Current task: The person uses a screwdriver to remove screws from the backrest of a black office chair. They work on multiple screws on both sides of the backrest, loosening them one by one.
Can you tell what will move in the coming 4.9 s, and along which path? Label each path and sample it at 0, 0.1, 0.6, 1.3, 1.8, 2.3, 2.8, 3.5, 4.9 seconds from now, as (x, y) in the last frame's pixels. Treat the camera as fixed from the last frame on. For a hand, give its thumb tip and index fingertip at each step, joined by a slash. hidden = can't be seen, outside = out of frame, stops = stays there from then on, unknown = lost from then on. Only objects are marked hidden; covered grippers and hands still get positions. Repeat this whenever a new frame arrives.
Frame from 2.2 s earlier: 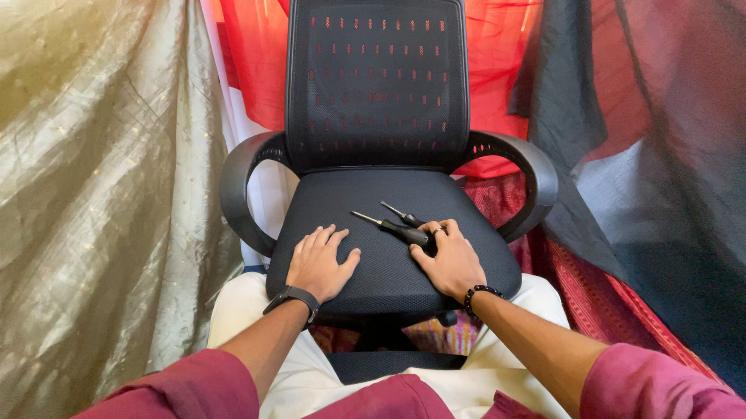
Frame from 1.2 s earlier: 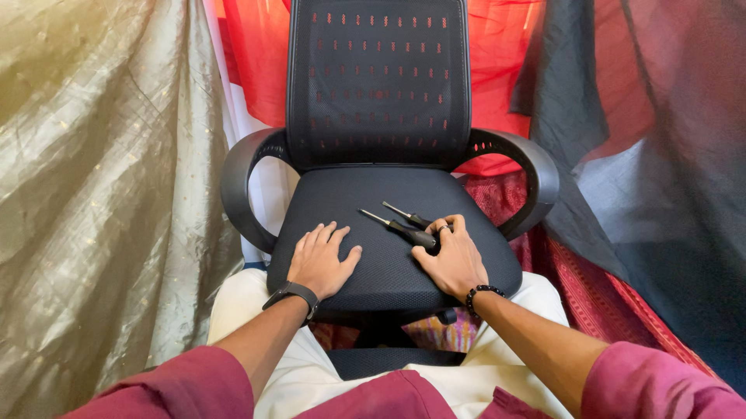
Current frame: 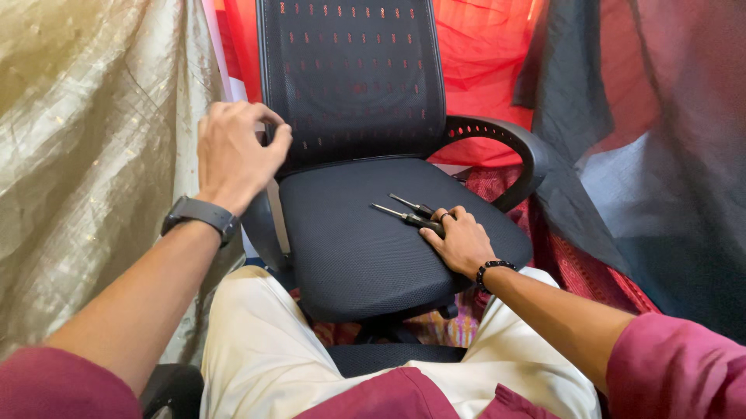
black office chair: (362, 161) (363, 159) (351, 159) (327, 168) (323, 164) (307, 187) (333, 211) (378, 187) (433, 176)
large black-handled screwdriver: (415, 220) (416, 219) (413, 225) (428, 223) (427, 220) (493, 177) (544, 317) (505, 394) (535, 318)
small black-handled screwdriver: (421, 209) (423, 209) (423, 212) (438, 214) (439, 213) (494, 168) (532, 307) hidden hidden
left hand: (280, 136)/(273, 137) (262, 143)/(244, 127) (271, 164)/(225, 154) (272, 177)/(233, 169) (261, 172)/(233, 165) (294, 213)/(251, 200) (354, 265)/(357, 241) (460, 295)/(489, 254) (393, 204)/(402, 195)
right hand: (422, 228)/(434, 219) (422, 231)/(434, 220) (415, 238)/(428, 213) (434, 236)/(440, 217) (435, 239)/(446, 227) (499, 194)/(501, 203) (598, 365)/(586, 342) (540, 396)/(548, 408) (547, 335)/(534, 327)

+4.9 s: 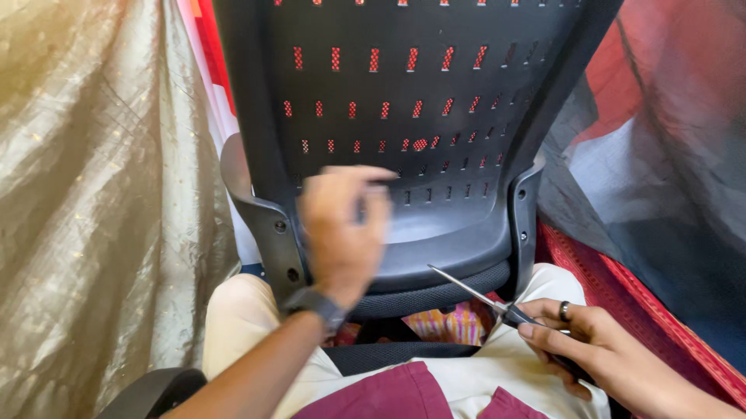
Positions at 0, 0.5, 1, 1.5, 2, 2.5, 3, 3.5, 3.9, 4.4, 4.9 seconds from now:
black office chair: (408, 177) (389, 188) (403, 194) (410, 197) (417, 186) (423, 179) (418, 187) (414, 200) stops
large black-handled screwdriver: (513, 315) (469, 329) (472, 335) (449, 333) (432, 341) (434, 321) (418, 305) (386, 292) (382, 286) (384, 282) (380, 289)
left hand: (370, 205)/(378, 197) (258, 207)/(275, 224) (309, 235)/(315, 253) (307, 238)/(324, 251) (325, 226)/(327, 260) (334, 210)/(325, 255) (325, 224)/(327, 263) (320, 241)/(335, 265) (329, 247)/(329, 253) (339, 255)/(332, 245) (336, 253)/(332, 247)
right hand: (524, 332)/(513, 324) (490, 317)/(502, 375) (486, 326)/(507, 383) (458, 353)/(453, 339) (433, 360)/(429, 333) (435, 340)/(435, 326) (429, 319)/(421, 313) (393, 303)/(391, 325) (389, 295)/(393, 319) (390, 297)/(396, 286) (400, 292)/(391, 314)

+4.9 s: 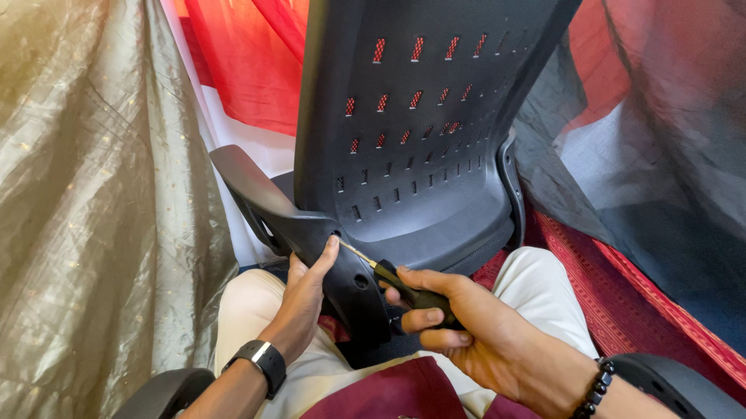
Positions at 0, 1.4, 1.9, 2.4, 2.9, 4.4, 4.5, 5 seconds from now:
right hand: (405, 273)/(397, 295) (401, 297)/(391, 270) (401, 281)/(389, 296) (400, 295)/(400, 260) (384, 276)/(398, 304) (399, 261)/(383, 311) (397, 258)/(397, 310) (394, 286)/(397, 251)

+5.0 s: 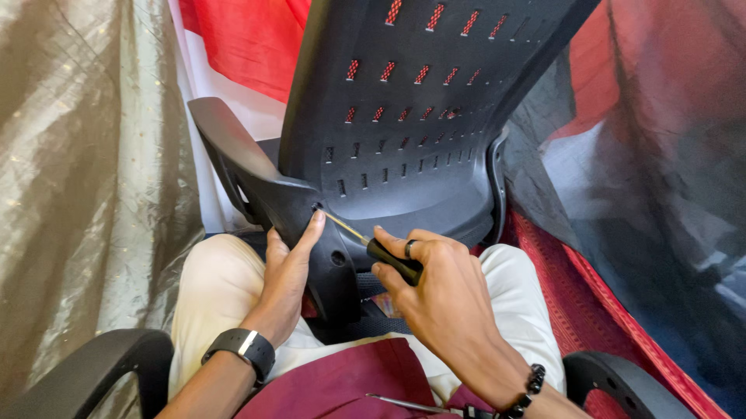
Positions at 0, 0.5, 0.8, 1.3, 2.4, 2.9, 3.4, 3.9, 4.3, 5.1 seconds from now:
left hand: (317, 216)/(303, 214) (316, 214)/(297, 213) (315, 214)/(302, 213) (315, 214)/(302, 216) (339, 206)/(344, 222) (335, 205)/(347, 220) (349, 209)/(352, 229) (333, 209)/(352, 219) (330, 206)/(358, 220) (327, 211)/(349, 215)
right hand: (378, 268)/(384, 232) (386, 251)/(368, 298) (380, 255)/(377, 296) (397, 248)/(369, 241) (377, 275)/(378, 242) (400, 244)/(364, 274) (370, 286)/(386, 250) (389, 245)/(372, 284) (387, 250)/(364, 258) (395, 252)/(366, 253)

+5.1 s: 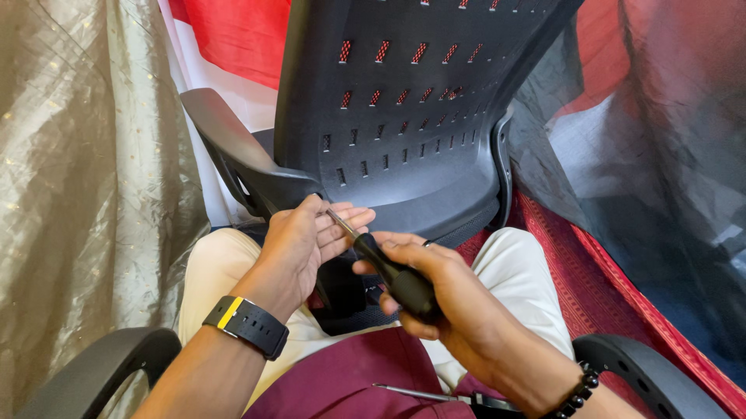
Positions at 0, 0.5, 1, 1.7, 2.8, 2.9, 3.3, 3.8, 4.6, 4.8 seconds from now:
left hand: (324, 204)/(348, 207) (340, 197)/(348, 208) (332, 205)/(346, 212) (340, 203)/(349, 209) (324, 206)/(359, 213) (323, 207)/(357, 212) (329, 204)/(349, 209) (338, 202)/(344, 211) (329, 205)/(346, 210) (318, 203)/(346, 208)
right hand: (395, 243)/(365, 245) (377, 269)/(377, 234) (388, 248)/(375, 257) (373, 273)/(375, 242) (391, 249)/(367, 256) (381, 250)/(372, 249) (390, 266)/(384, 250) (391, 246)/(381, 253) (367, 269)/(384, 243) (381, 251)/(367, 258)

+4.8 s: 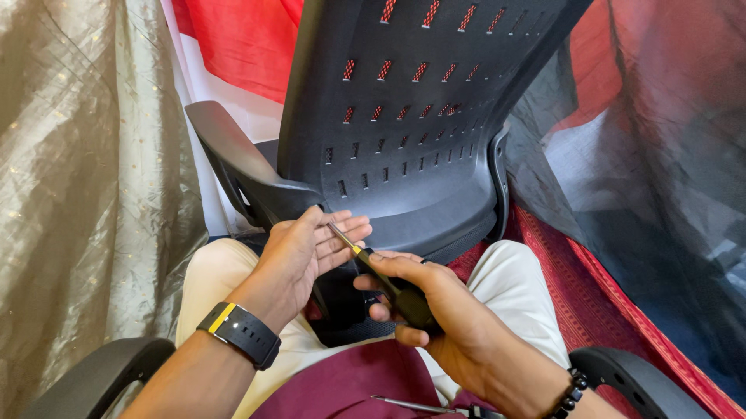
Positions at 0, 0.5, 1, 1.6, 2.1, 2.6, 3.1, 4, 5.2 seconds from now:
large black-handled screwdriver: (365, 258) (374, 257) (369, 259) (371, 253) (367, 259) (369, 256) (369, 255) (369, 258) (399, 217)
left hand: (320, 211)/(348, 216) (334, 210)/(350, 216) (341, 208)/(349, 219) (335, 209)/(347, 215) (326, 215)/(350, 218) (340, 209)/(346, 221) (337, 210)/(344, 220) (324, 208)/(354, 214) (323, 168)/(276, 190)
right hand: (383, 258)/(369, 265) (375, 274)/(380, 254) (387, 264)/(383, 258) (371, 269)/(381, 244) (387, 265)/(377, 263) (391, 264)/(376, 258) (390, 263)/(374, 258) (394, 260)/(386, 303) (371, 213)/(390, 248)

